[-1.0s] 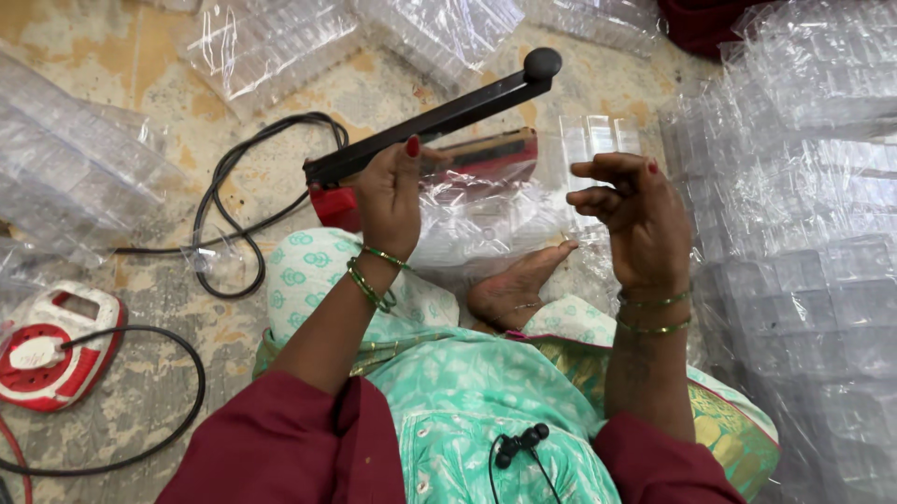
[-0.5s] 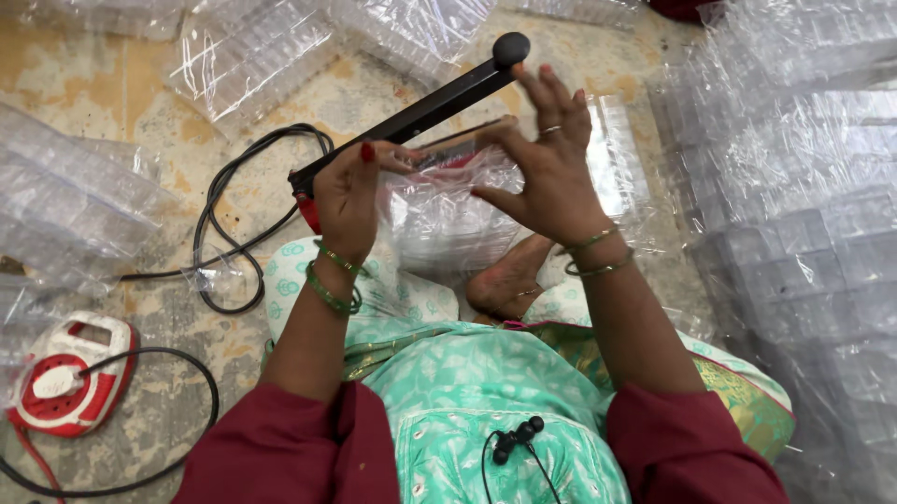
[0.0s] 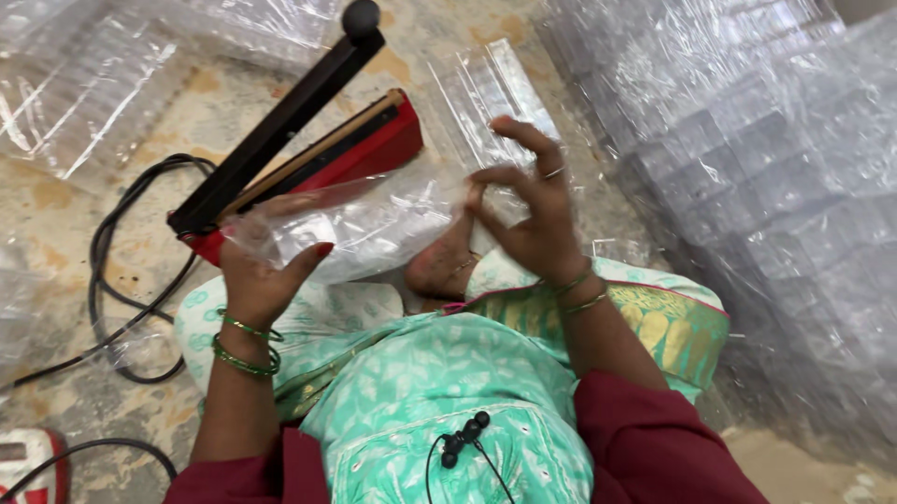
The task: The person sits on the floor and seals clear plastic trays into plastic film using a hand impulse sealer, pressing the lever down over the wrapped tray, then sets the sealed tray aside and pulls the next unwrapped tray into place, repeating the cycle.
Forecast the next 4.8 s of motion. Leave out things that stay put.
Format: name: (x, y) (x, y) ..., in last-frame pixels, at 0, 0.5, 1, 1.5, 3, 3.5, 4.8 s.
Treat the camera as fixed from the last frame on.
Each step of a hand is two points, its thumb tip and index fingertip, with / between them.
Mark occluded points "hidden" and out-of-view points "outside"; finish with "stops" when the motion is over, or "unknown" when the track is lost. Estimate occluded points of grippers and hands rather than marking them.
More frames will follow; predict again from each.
clear plastic bag of trays: (362, 227) (343, 225) (382, 220) (376, 226) (355, 230) (354, 219) (351, 235)
small clear plastic box: hidden hidden (586, 155) (524, 124) hidden hidden hidden
left hand: (332, 248)/(306, 204) (329, 256)/(213, 161) (369, 221)/(327, 172) (335, 245)/(311, 196) (344, 269)/(347, 263) (358, 283)/(360, 281) (279, 242)/(227, 202)
right hand: (471, 206)/(481, 183) (536, 228)/(557, 199) (609, 165)/(610, 136) (577, 110)/(522, 106) (392, 210)/(349, 185) (391, 216)/(336, 162) (463, 135)/(496, 135)

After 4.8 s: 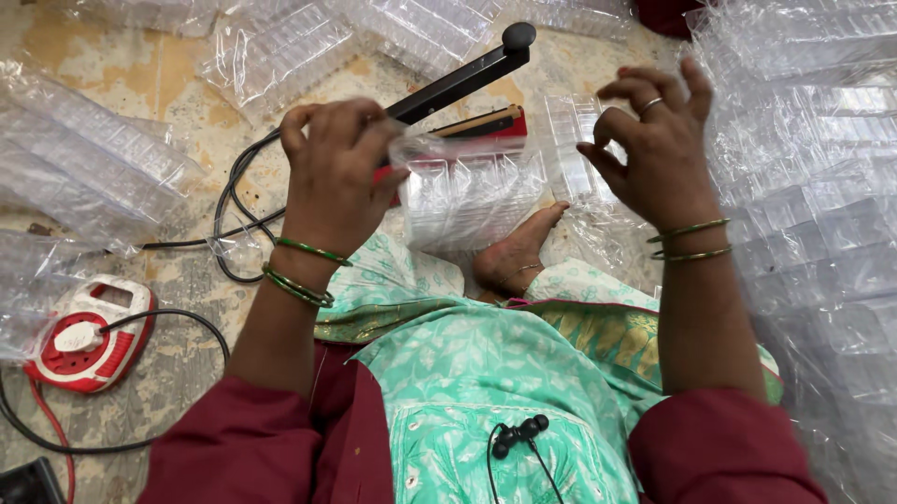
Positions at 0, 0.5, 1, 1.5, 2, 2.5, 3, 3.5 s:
clear plastic bag of trays: (469, 193) (484, 198) (543, 210) (524, 177) (578, 194) (494, 230) (487, 222) (488, 236)
left hand: (410, 183)/(393, 134) (450, 194)/(449, 182) (520, 188)/(518, 179) (502, 2)/(508, 13) (568, 37)/(550, 36) (440, 102)/(438, 99) (401, 121)/(385, 125) (415, 126)/(406, 130)
right hand: (580, 146)/(610, 151) (581, 181)/(610, 155) (503, 250)/(509, 232) (537, 275)/(540, 248) (604, 253)/(604, 239) (547, 258)/(538, 252) (559, 233)/(549, 228) (555, 241)/(560, 237)

